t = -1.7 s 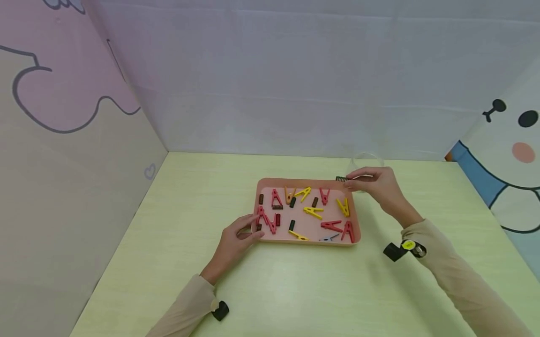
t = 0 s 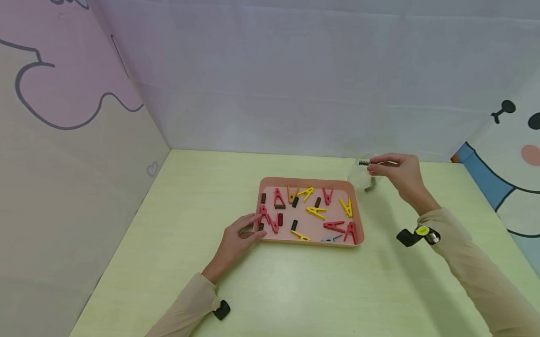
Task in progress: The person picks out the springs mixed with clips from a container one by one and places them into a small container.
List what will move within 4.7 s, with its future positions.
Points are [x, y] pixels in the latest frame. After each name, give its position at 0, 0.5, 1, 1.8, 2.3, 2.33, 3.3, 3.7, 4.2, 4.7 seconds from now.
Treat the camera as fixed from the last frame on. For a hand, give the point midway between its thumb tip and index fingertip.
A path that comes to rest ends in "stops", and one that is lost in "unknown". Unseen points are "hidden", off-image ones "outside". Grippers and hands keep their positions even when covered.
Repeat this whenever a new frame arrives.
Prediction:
small dark coil spring: [364, 163] [368, 162] [369, 163] [369, 169] [363, 183] stops
right hand: [370, 163] [373, 162] [372, 162] [368, 165] [367, 163] [367, 163] [349, 175] [340, 185] [327, 196] [316, 207]

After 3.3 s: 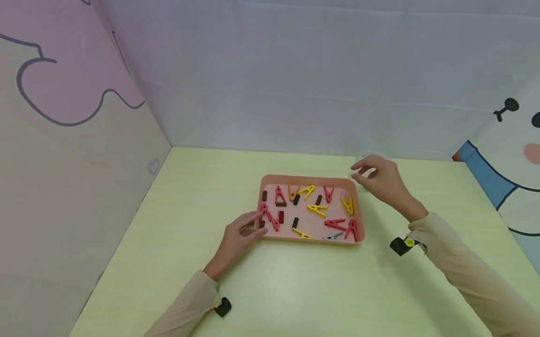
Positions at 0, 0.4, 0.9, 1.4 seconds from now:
right hand: [351, 173] [341, 183] [328, 194] [317, 204]

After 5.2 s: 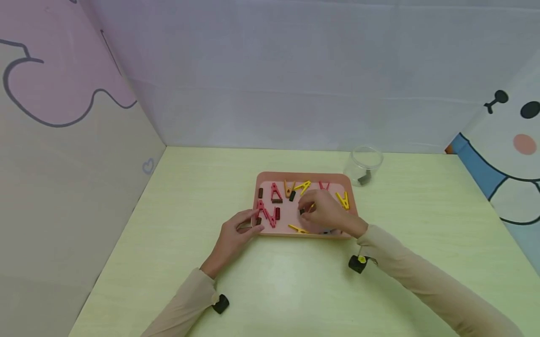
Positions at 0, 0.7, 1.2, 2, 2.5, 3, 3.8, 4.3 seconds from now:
small black coil spring: [302, 211] [311, 206] [318, 202] [331, 193] [338, 183] [345, 174] [354, 162] [358, 155]
right hand: [299, 212] [308, 208] [316, 204] [328, 195] [336, 187] [343, 177] [353, 164] [356, 157]

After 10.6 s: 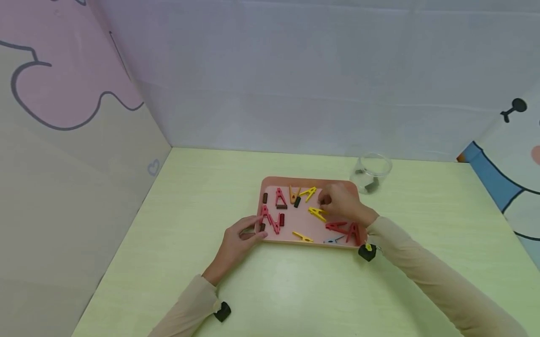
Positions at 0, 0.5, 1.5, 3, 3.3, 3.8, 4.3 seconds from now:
small brown coil spring: [321, 200] [321, 200] [328, 195] [341, 180] [346, 177] [351, 171] [357, 166]
right hand: [318, 206] [317, 205] [324, 197] [338, 185] [343, 182] [348, 177] [353, 170]

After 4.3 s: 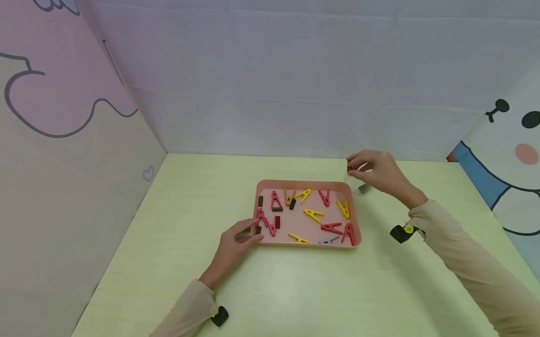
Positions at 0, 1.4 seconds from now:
small brown coil spring: [349, 167] [360, 160]
right hand: [346, 172] [358, 165]

